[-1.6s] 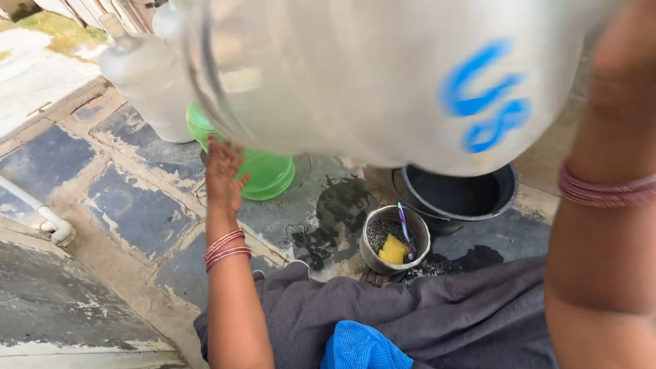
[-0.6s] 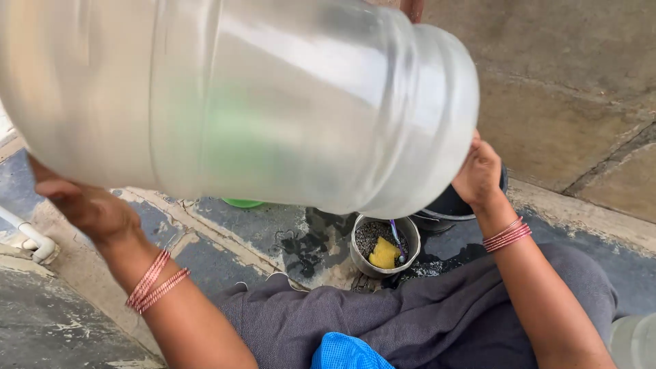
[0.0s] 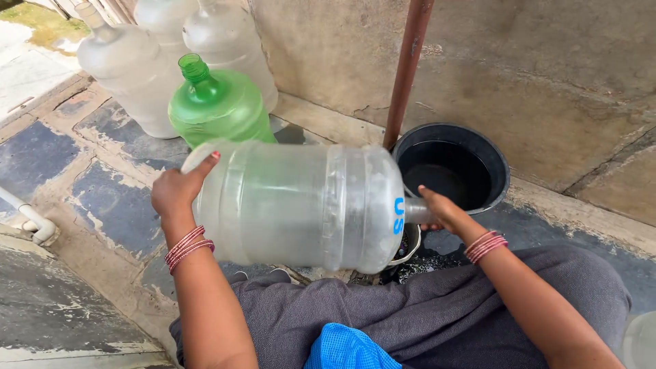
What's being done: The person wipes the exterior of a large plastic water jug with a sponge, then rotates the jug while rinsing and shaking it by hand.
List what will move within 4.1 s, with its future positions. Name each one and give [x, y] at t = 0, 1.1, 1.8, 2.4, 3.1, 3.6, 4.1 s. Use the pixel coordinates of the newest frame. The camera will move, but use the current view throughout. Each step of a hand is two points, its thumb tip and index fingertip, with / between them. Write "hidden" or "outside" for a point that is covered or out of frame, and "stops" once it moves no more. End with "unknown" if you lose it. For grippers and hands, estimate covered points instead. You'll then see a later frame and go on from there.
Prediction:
large clear plastic water jug with blue lettering: [299, 206] [261, 203] [261, 210] [268, 103] [300, 198] [328, 86] [323, 210]
left hand: [218, 158]/[183, 176] [177, 168]/[148, 186] [180, 173]/[157, 193] [109, 177]/[107, 135] [209, 165]/[190, 187] [168, 137]/[162, 113] [242, 170]/[226, 178]
right hand: [422, 186]/[417, 204] [401, 172]/[380, 195] [392, 179]/[380, 203] [508, 111]/[528, 74] [434, 149]/[429, 165] [550, 101]/[581, 68] [440, 154]/[453, 171]

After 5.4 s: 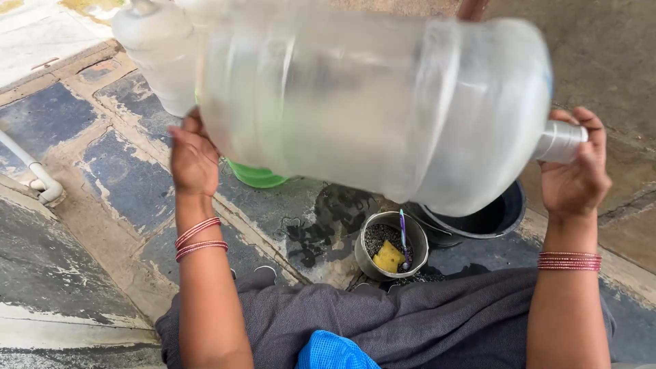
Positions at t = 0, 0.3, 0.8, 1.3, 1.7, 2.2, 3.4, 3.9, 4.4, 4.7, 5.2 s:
large clear plastic water jug with blue lettering: [369, 103] [376, 107] [360, 216] [378, 102] [356, 168] [388, 99] [370, 89] [350, 146] [358, 82] [401, 99] [332, 209]
left hand: [186, 135]/[214, 109] [214, 135]/[188, 77] [283, 167]/[266, 164] [196, 126]/[196, 85] [243, 135]/[234, 138] [213, 135]/[240, 121] [189, 126]/[205, 98] [245, 122]/[231, 126] [190, 109]/[185, 77] [257, 173]/[200, 73] [258, 157]/[223, 172]
right hand: [578, 150]/[574, 119] [598, 141]/[561, 115] [483, 165]/[496, 183] [602, 135]/[584, 114] [513, 140]/[508, 151] [594, 133]/[604, 106] [569, 130]/[549, 117] [518, 141]/[491, 162] [551, 129]/[528, 122] [629, 147]/[581, 125] [457, 177]/[458, 210]

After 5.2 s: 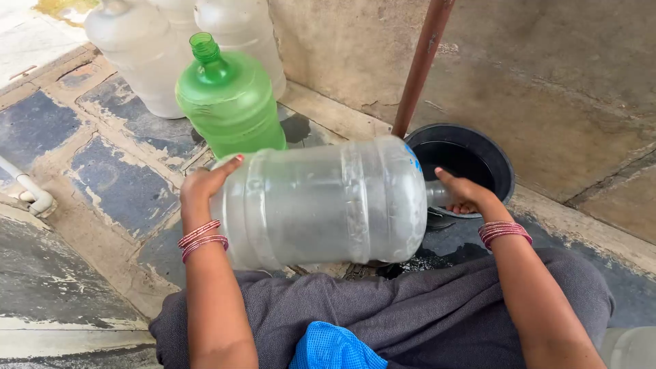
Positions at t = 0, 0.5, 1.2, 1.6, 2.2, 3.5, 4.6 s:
large clear plastic water jug with blue lettering: [318, 205] [366, 95] [281, 133] [372, 87] [419, 97] [438, 65] [445, 89]
left hand: [241, 159]/[209, 176] [201, 143]/[186, 103] [174, 154]/[131, 80] [369, 173]/[348, 66] [433, 101]/[419, 57] [318, 117]/[316, 120] [370, 188]/[372, 190]
right hand: [439, 166]/[443, 198] [576, 117]/[557, 98] [444, 185]/[418, 183] [402, 187]/[399, 184] [380, 191]/[382, 183] [389, 155]/[395, 139] [380, 189]/[385, 175]

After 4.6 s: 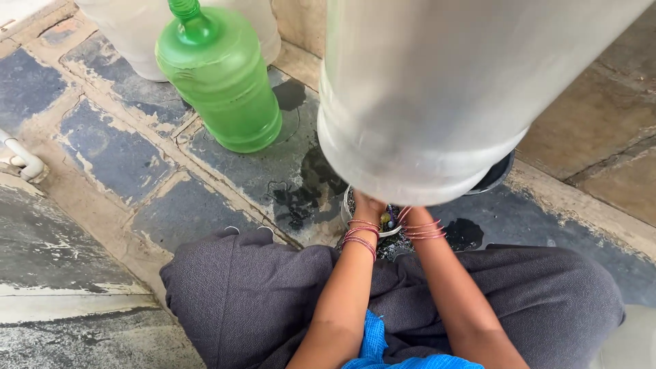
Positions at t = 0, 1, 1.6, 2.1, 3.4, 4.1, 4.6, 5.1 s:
large clear plastic water jug with blue lettering: [451, 67] [438, 105] [498, 46] [461, 78] [426, 68] [409, 59] [437, 46] [423, 88]
left hand: [368, 171]/[370, 174] [370, 197]/[377, 194] [372, 185]/[385, 180] [367, 181]/[380, 172] [370, 183]/[381, 177] [368, 175]/[377, 165] [372, 181]/[383, 176] [369, 183]/[382, 181]
right hand: [378, 173]/[384, 159] [382, 206]/[388, 196] [400, 134]/[406, 120] [386, 198]/[390, 189] [376, 190]/[380, 184] [369, 188]/[374, 182] [396, 156]/[401, 148] [375, 196]/[380, 187]

